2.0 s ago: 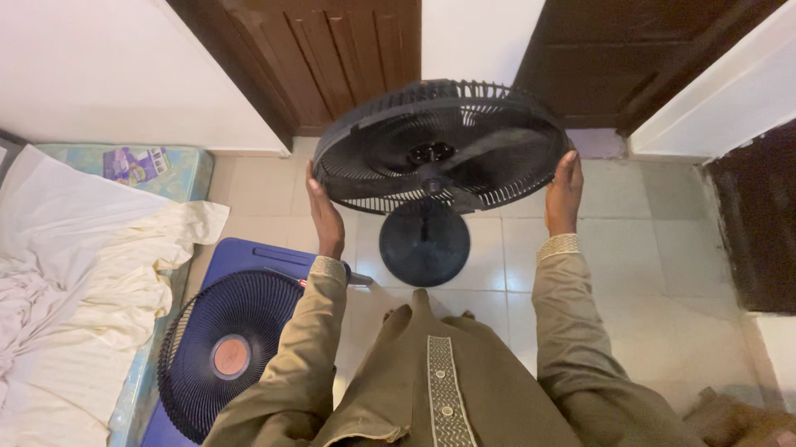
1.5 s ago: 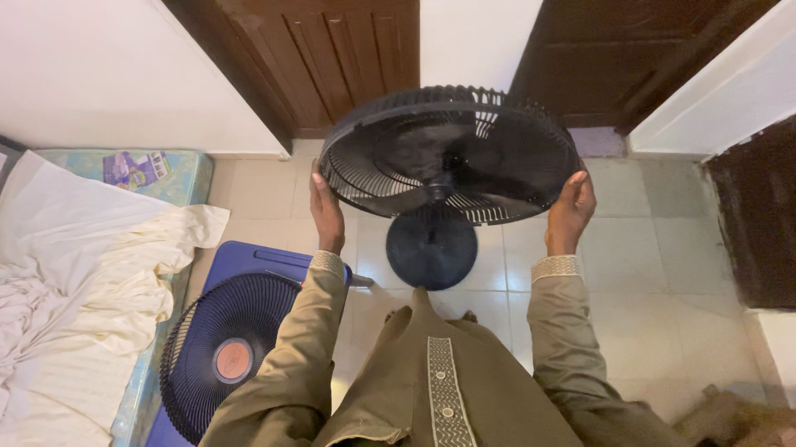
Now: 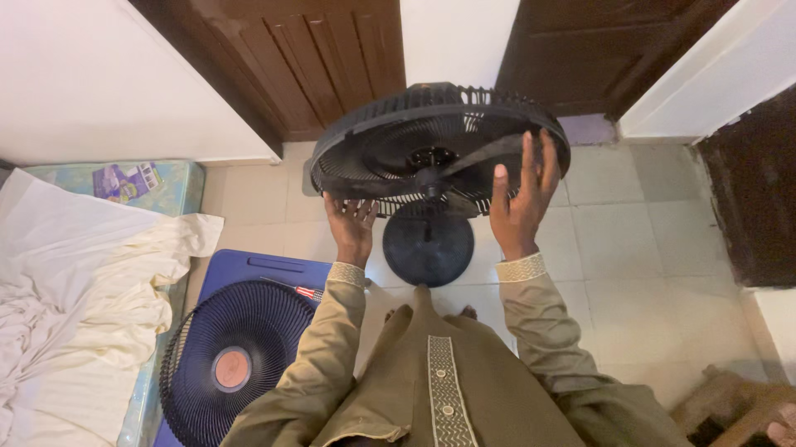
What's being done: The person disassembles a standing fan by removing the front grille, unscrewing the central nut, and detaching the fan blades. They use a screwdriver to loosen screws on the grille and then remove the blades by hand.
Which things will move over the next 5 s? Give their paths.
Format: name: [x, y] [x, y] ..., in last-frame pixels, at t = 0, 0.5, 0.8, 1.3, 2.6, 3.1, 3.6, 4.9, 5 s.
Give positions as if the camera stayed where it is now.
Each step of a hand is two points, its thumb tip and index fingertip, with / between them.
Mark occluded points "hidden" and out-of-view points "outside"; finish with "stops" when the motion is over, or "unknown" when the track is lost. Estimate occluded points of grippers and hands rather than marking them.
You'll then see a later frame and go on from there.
black fan blades: [430, 186] [435, 184] [434, 184] [428, 184] [435, 182] [438, 184] [432, 185] [410, 190] [408, 188]
left hand: [325, 196]/[340, 188] [393, 177]/[356, 142] [399, 176]/[359, 141] [339, 200]/[326, 188] [404, 246]/[402, 227] [390, 217]/[370, 195] [368, 196]/[339, 170] [309, 202]/[298, 188] [302, 197]/[286, 183]
right hand: [498, 169]/[527, 135] [536, 199]/[553, 187] [540, 200]/[546, 189] [478, 178]/[520, 143] [378, 229]/[373, 206] [452, 216]/[449, 208] [540, 191]/[533, 162] [525, 198]/[497, 185] [539, 186]/[504, 175]

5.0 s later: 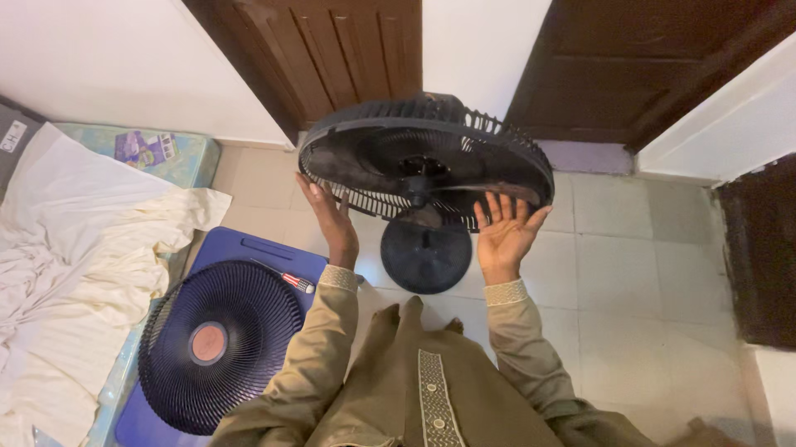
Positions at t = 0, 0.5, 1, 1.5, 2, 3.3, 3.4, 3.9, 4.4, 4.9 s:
black fan blades: [419, 195] [445, 188] [449, 172] stops
round fan grille with orange center: [208, 343] [208, 343] [208, 343] [208, 343] [208, 343] [222, 325] [222, 325] [217, 339] [211, 345] [225, 340]
left hand: [313, 191]/[300, 175] [372, 205]/[394, 207] [350, 231]/[359, 220] [288, 275]/[291, 262] [196, 344]/[194, 338] [160, 404]/[192, 389] [164, 400]/[193, 383] [178, 357]/[195, 347] [152, 423]/[181, 410] [176, 405]/[204, 411]
right hand: [550, 209]/[516, 194] [417, 188]/[448, 156] [391, 238]/[409, 218] [356, 244]/[368, 227] [275, 265]/[282, 251] [253, 231]/[275, 238] [251, 235]/[271, 237] [246, 244]/[265, 249] [246, 258]/[266, 257] [250, 264]/[276, 251]

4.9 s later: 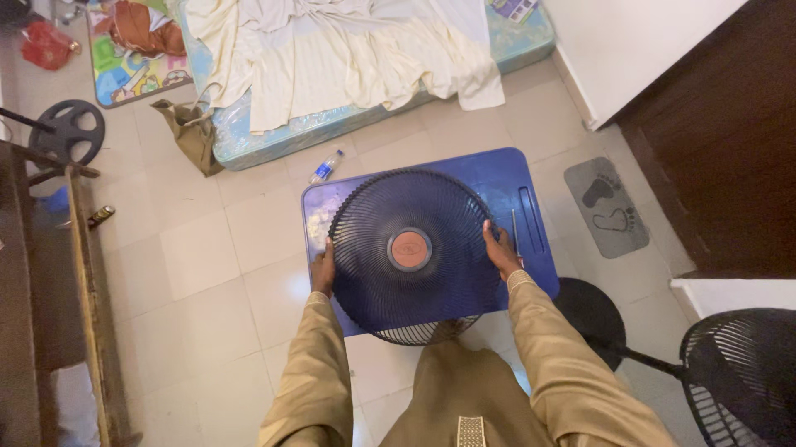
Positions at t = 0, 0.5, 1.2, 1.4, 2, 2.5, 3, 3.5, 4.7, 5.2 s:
black standing fan: [744, 379] [744, 379] [744, 379] [744, 379] [744, 379] outside outside outside outside outside
round fan grille with orange center: [409, 250] [432, 243] [649, 402] outside outside outside outside outside outside outside
left hand: [331, 235]/[328, 249] [343, 214]/[341, 226] [512, 257]/[530, 254] [582, 278]/[591, 272] [677, 323]/[687, 299] [692, 322]/[700, 302] [702, 322]/[714, 303] [695, 309]/[709, 296] outside outside
right hand: [485, 221]/[500, 225] [528, 234]/[545, 233] outside outside outside outside outside outside outside outside

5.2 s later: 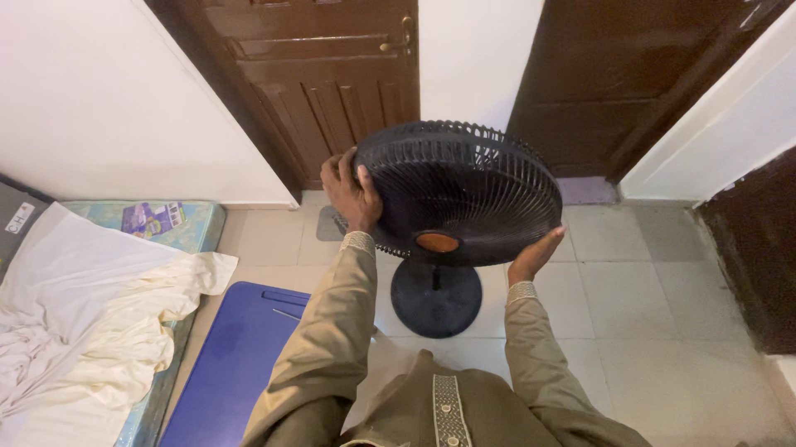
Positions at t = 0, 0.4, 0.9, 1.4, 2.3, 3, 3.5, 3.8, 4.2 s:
black standing fan: [453, 137] [448, 141] [443, 144] [442, 146] [443, 154] [448, 159] [453, 156] [447, 163] [445, 168]
round fan grille with orange center: [451, 206] [454, 210] [454, 211] [440, 212] [433, 217] [451, 225] [454, 224] [445, 230] [444, 232]
left hand: [363, 165]/[353, 148] [365, 170]/[352, 153] [364, 176]/[352, 157] [353, 176]/[347, 158] [364, 176]/[345, 154] [326, 225]/[338, 212] [333, 215]/[344, 207] [322, 228]/[339, 215] [337, 242]/[354, 226]
right hand: [562, 232]/[565, 221] [543, 247]/[521, 231] [527, 250]/[517, 232] [512, 246]/[498, 233] [526, 257]/[516, 250] [572, 259]/[558, 238] [575, 259]/[565, 238] [571, 257]/[558, 237] [551, 257]/[533, 241]

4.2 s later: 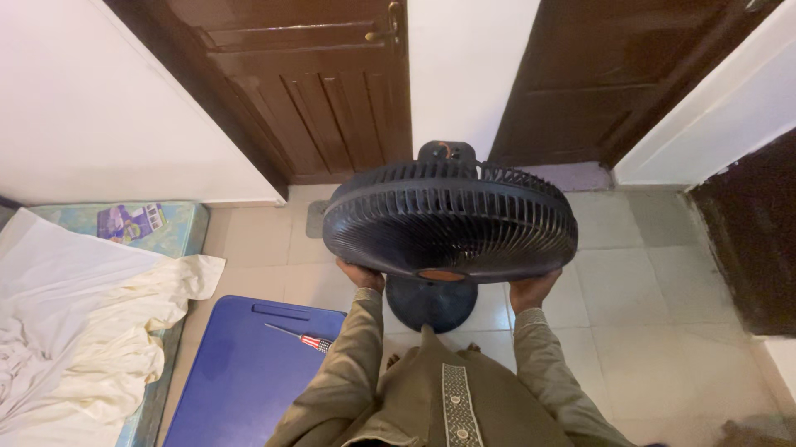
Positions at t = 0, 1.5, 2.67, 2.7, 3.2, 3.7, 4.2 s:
left hand: [337, 251]/[353, 232] [328, 228]/[335, 207] [325, 222]/[338, 206] [321, 225]/[338, 209] [332, 236]/[345, 232] [340, 252]/[351, 237] [338, 267]/[356, 259]
right hand: [559, 261]/[540, 244] [550, 231]/[578, 199] [592, 222]/[564, 208] [590, 225]/[564, 210] [598, 238]/[578, 225] [579, 253]/[561, 238] [571, 265]/[555, 243]

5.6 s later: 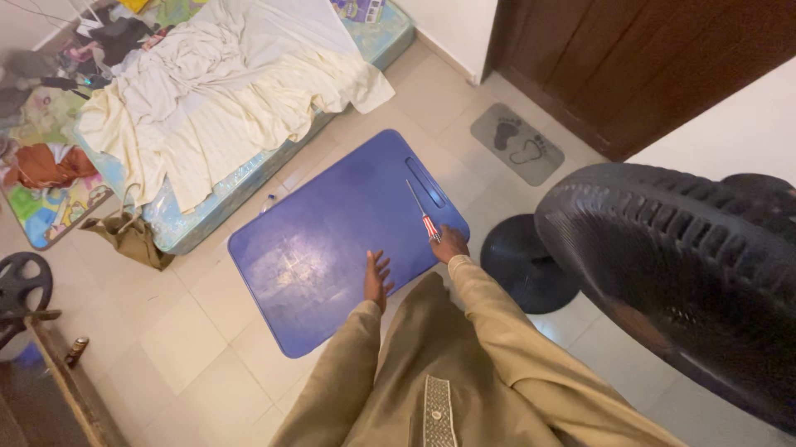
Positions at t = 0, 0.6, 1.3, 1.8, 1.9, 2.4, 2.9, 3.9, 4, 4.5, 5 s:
black standing fan: [709, 211] [709, 211] [709, 211] [712, 218] [708, 209] [728, 198] [751, 217] [770, 228] [770, 229] [776, 228] [773, 221]
round fan grille with orange center: [665, 298] [665, 298] [665, 298] [638, 283] [637, 279] [666, 279] [683, 291] stops
screwdriver with flag-pattern handle: [427, 220] [418, 214] [719, 439] outside outside hidden outside outside outside outside outside
left hand: [368, 249]/[381, 246] [361, 266]/[366, 290] [643, 292]/[633, 278] outside outside outside outside [785, 372]/outside [786, 373]/outside [792, 374]/outside [788, 342]/outside
right hand: [425, 235]/[438, 218] [424, 238]/[432, 236] [579, 379]/[573, 374] outside outside outside/[723, 435] outside/[709, 410] [708, 436]/[739, 408] outside/[734, 422] outside/[740, 431] outside/[718, 420]

